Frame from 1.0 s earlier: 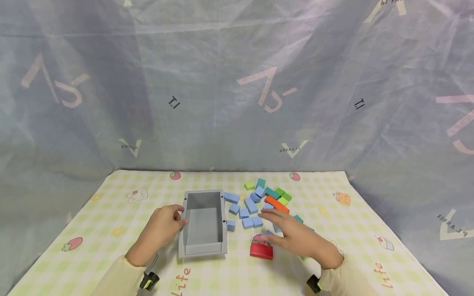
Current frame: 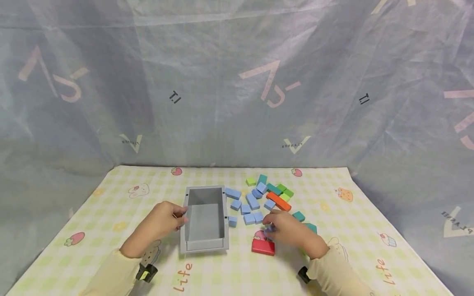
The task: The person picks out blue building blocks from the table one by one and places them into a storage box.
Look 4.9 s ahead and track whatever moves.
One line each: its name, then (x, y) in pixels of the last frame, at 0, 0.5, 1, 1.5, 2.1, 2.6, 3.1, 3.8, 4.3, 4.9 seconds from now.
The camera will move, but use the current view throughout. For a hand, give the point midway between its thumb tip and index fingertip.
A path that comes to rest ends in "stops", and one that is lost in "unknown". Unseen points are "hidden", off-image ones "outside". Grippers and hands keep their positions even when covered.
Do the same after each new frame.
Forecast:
small light blue block: (270, 231) (270, 229) (270, 228) (262, 213) (225, 212) (214, 224) (215, 233) stops
right hand: (265, 231) (265, 235) (266, 233) (259, 215) (222, 214) (210, 227) (212, 227) (263, 197) (279, 223) (280, 224)

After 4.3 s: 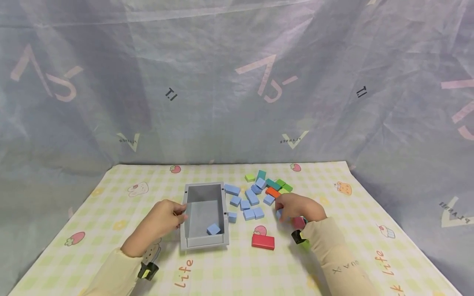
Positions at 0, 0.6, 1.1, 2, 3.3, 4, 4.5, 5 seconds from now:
light blue cube: (281, 214) (281, 213) (267, 190) (218, 212) (203, 216) stops
right hand: (279, 218) (279, 219) (262, 192) (214, 217) (236, 196) (265, 194) (266, 198) (266, 200)

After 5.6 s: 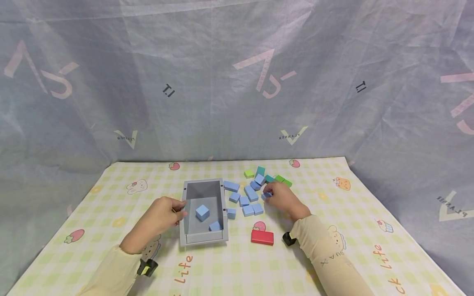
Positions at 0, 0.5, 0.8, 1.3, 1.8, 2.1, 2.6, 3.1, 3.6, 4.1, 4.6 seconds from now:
small light blue block: (267, 195) (261, 180) (239, 185) (218, 209) stops
right hand: (266, 196) (257, 183) (235, 187) (212, 211) (213, 213) (214, 213) (229, 197) (247, 197) (253, 206) (255, 210) (251, 211)

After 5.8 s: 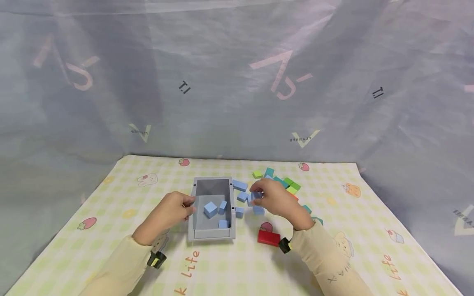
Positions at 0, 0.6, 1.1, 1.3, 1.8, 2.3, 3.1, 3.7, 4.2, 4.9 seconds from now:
small light blue block: (256, 197) (221, 201) (217, 206) (217, 208) (219, 209) (212, 224) stops
right hand: (250, 200) (214, 205) (211, 211) (210, 212) (211, 212) (211, 212) (229, 193) (257, 181) (260, 190) (257, 197)

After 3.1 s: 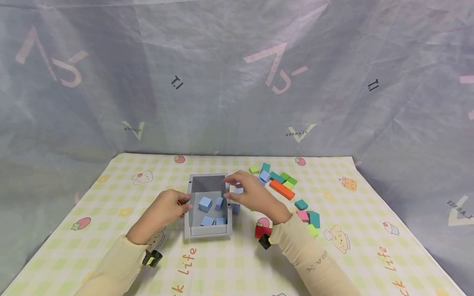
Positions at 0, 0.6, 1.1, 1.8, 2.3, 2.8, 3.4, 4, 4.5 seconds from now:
long light blue block: (256, 189) (256, 189) (256, 189) (257, 190) (257, 191) (258, 189) (258, 189) (257, 181) (239, 174)
right hand: (225, 190) (253, 177) (256, 186) (254, 193) (253, 194) (257, 197) (260, 194) (258, 182) (241, 178)

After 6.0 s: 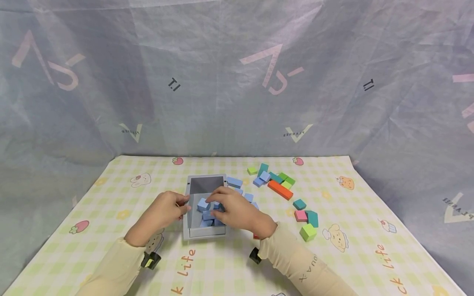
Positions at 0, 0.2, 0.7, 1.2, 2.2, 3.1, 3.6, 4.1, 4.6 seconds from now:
right hand: (208, 209) (208, 209) (210, 205) (219, 195) (244, 188) (243, 202) stops

